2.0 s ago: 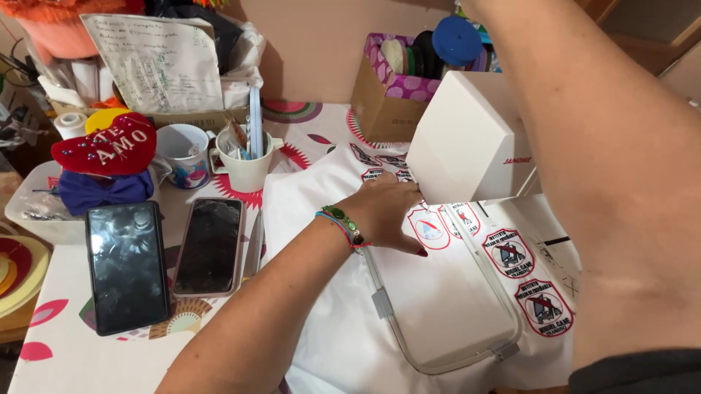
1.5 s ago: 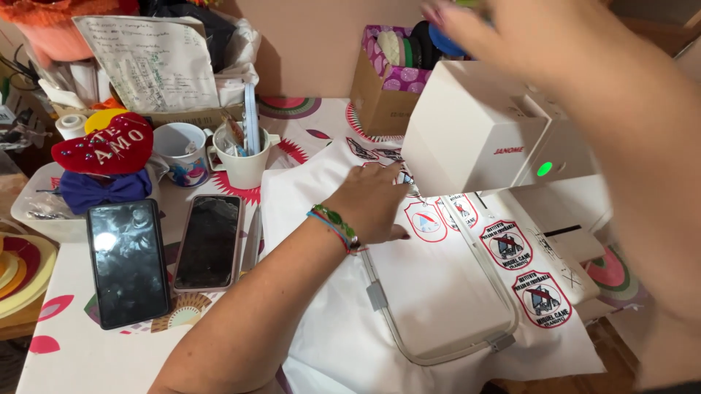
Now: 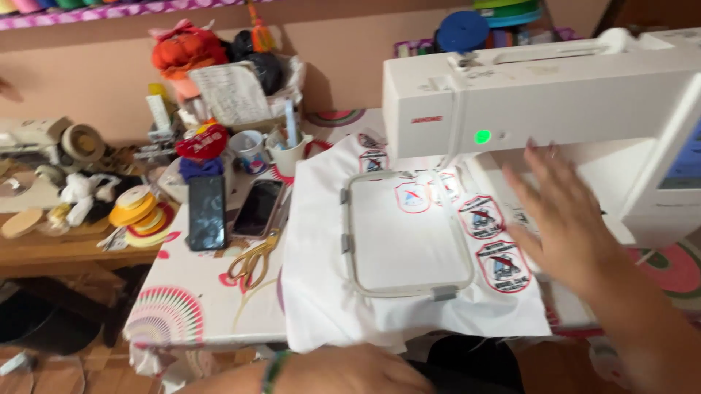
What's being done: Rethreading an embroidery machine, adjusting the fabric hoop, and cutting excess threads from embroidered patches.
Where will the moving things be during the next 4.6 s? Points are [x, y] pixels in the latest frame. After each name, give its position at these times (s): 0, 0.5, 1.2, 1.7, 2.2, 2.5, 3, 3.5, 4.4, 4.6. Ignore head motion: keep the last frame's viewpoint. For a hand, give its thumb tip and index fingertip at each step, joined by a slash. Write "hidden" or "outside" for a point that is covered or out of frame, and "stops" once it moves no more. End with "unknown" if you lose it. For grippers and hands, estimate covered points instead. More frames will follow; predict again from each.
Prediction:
gold-handled scissors: [265, 244] [265, 244] [265, 244] [265, 244] [265, 244] [273, 238] [261, 250] [228, 248] [442, 289] [463, 288]
left hand: outside outside/[467, 338] [386, 70]/[430, 92] [373, 86]/[405, 118] [259, 197]/[252, 202] [272, 264]/[256, 246] [266, 264]/[249, 257] [235, 265]/[234, 275] [466, 305]/[475, 289] [485, 309]/[496, 286]
right hand: [508, 228]/[509, 175] [488, 194]/[485, 139] [486, 194]/[479, 138] [483, 196]/[476, 137] unknown

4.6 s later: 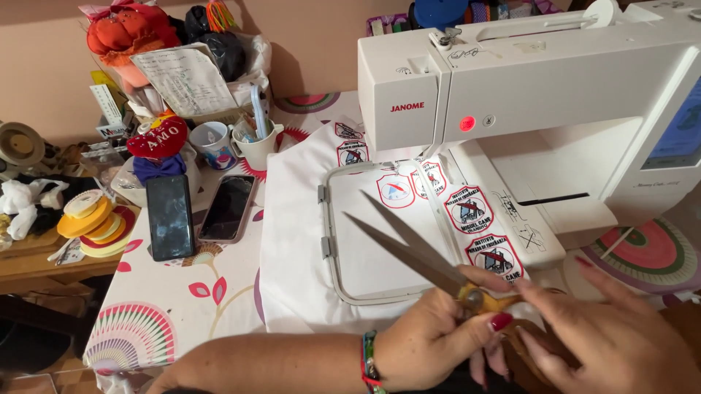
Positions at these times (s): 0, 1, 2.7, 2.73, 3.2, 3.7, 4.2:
gold-handled scissors: [469, 297] [496, 226] hidden hidden hidden hidden [627, 345]
left hand: [497, 324]/[506, 295] [394, 200]/[397, 205] [201, 121]/[201, 120] [201, 121]/[201, 120] [255, 130]/[255, 126] [285, 271]/[296, 276] [256, 286]/[266, 298]
right hand: [531, 329]/[532, 282] [539, 237]/[554, 236] unknown

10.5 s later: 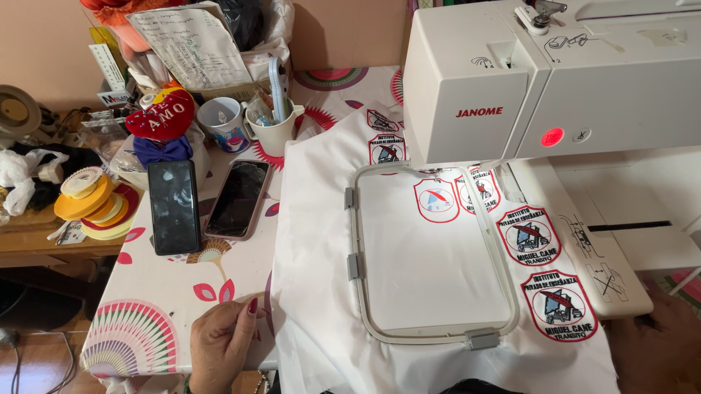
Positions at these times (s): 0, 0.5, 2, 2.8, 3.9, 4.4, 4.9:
right hand: [614, 300]/[615, 297] [613, 300]/[614, 292] [620, 302]/[619, 287] [616, 306]/[620, 290] [612, 304]/[620, 284] [619, 303]/[626, 303] [616, 298]/[626, 287]

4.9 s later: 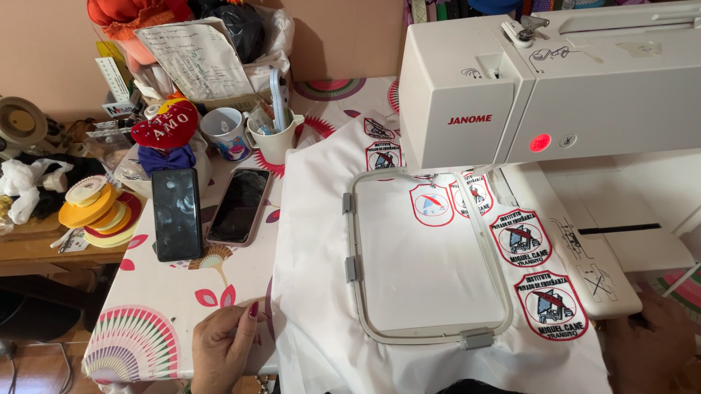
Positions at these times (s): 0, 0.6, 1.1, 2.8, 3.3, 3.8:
left hand: [251, 311]/[261, 320] [249, 311]/[260, 319] [249, 312]/[258, 322] [235, 318]/[247, 332] [238, 321]/[242, 338] [244, 318]/[252, 332]
right hand: [610, 300]/[619, 289] [615, 304]/[621, 314] [609, 302]/[606, 302] unknown

